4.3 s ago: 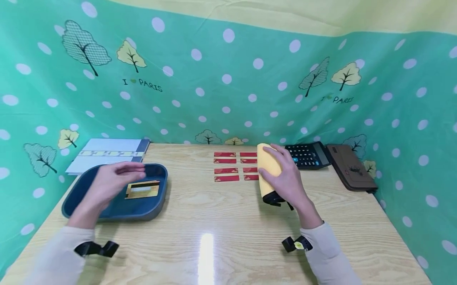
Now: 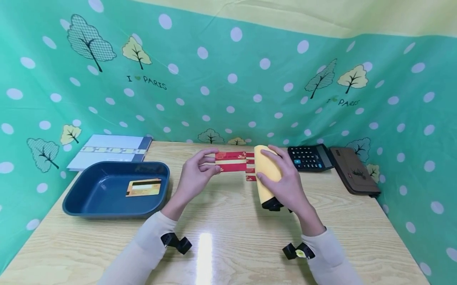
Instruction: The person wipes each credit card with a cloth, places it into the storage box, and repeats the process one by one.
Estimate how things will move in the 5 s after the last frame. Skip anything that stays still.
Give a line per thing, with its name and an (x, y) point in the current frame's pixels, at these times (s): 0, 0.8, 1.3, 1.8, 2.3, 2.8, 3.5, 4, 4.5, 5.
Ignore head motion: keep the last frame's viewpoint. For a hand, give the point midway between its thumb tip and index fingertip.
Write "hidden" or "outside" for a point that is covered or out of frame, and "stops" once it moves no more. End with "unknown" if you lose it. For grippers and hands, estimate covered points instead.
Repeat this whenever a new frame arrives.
yellow cloth with black edging: (267, 177) (260, 180) (257, 182) (253, 184) (247, 189) (251, 186) (269, 177) stops
red credit card: (231, 162) (234, 163) (236, 166) (234, 168) (230, 171) (233, 170) (235, 162) (233, 162) (233, 159) (230, 159)
left hand: (217, 160) (220, 160) (224, 163) (226, 165) (229, 167) (227, 167) (218, 160) stops
right hand: (258, 164) (250, 167) (245, 169) (242, 172) (234, 178) (239, 173) (259, 162) stops

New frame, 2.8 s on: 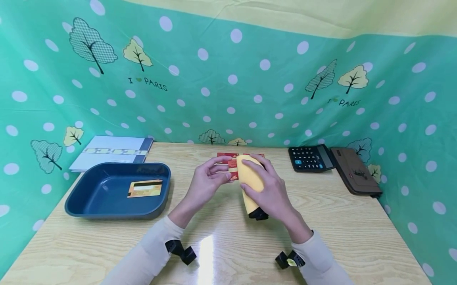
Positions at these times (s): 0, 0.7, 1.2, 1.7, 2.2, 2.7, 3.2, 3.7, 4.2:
yellow cloth with black edging: (251, 186) (270, 177) (271, 177) (271, 177) (271, 177) (271, 177) (270, 178) (263, 180) (260, 182)
red credit card: (233, 170) (235, 163) (233, 163) (233, 160) (231, 159) (231, 162) (232, 165) stops
left hand: (228, 168) (219, 160) (218, 163) (216, 160) (216, 162) (215, 163) (216, 162) (218, 163) (220, 163)
right hand: (239, 174) (259, 163) (261, 162) (261, 162) (261, 162) (261, 163) (259, 163) (253, 167) (250, 168)

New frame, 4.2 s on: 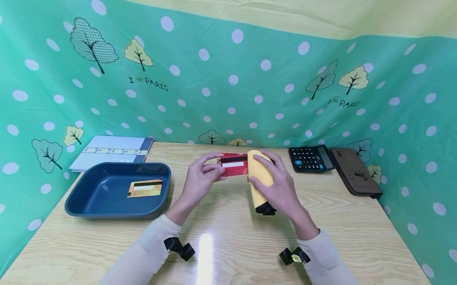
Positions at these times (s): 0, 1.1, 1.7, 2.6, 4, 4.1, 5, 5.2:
yellow cloth with black edging: (261, 182) (249, 189) (247, 191) (263, 181) (272, 177) stops
red credit card: (236, 165) (232, 172) (231, 173) (240, 171) (183, 162) (177, 165) (143, 179) (144, 181)
left hand: (220, 163) (228, 169) (229, 170) (227, 169) (162, 157) (155, 159) (124, 174) (127, 176)
right hand: (250, 168) (237, 177) (234, 180) (253, 167) (262, 163) stops

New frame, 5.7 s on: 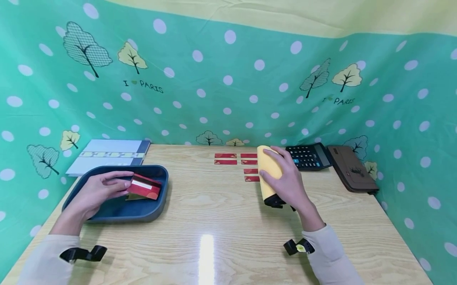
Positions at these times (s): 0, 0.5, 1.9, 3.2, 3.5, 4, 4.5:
yellow cloth with black edging: (270, 176) (271, 176) (292, 170) (294, 169) (295, 169) (294, 169) (290, 170)
red credit card: (252, 175) (252, 175) (252, 175) (256, 176) (255, 176) (253, 176) (243, 164)
left hand: (127, 179) (126, 180) (215, 179) (246, 176) (246, 177) (245, 176) (231, 163)
right hand: (260, 162) (261, 161) (285, 152) (287, 151) (287, 152) (286, 152) (282, 153)

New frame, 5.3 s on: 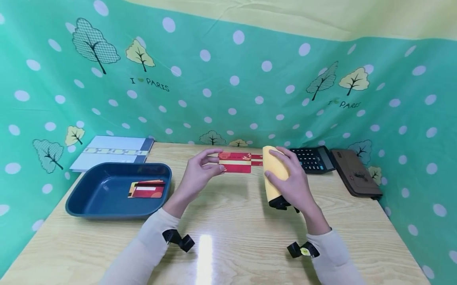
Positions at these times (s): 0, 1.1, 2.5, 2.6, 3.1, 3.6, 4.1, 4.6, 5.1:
yellow cloth with black edging: (276, 177) (262, 182) (250, 189) (252, 188) (263, 182) (274, 177) stops
red credit card: (235, 162) (238, 164) (235, 172) (236, 172) (241, 169) (242, 166) (241, 165) (235, 157) (233, 159)
left hand: (219, 160) (224, 162) (231, 169) (231, 169) (229, 167) (225, 165) (224, 164) (219, 158) (218, 159)
right hand: (266, 163) (251, 169) (238, 178) (241, 176) (253, 168) (264, 162) stops

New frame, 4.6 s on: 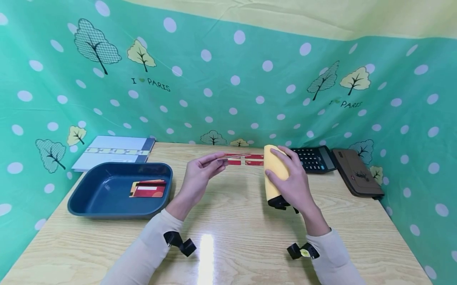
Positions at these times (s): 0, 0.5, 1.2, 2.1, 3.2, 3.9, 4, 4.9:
yellow cloth with black edging: (276, 177) (276, 176) (274, 178) (264, 182) (249, 191) (259, 185) (262, 183) (271, 179)
red credit card: (236, 157) (234, 159) (235, 161) (238, 165) (233, 174) (239, 170) (240, 170) (222, 153)
left hand: (219, 158) (219, 159) (220, 158) (224, 163) (232, 169) (230, 167) (230, 166) (203, 149)
right hand: (267, 161) (266, 162) (264, 163) (253, 169) (236, 180) (247, 172) (251, 170) (262, 164)

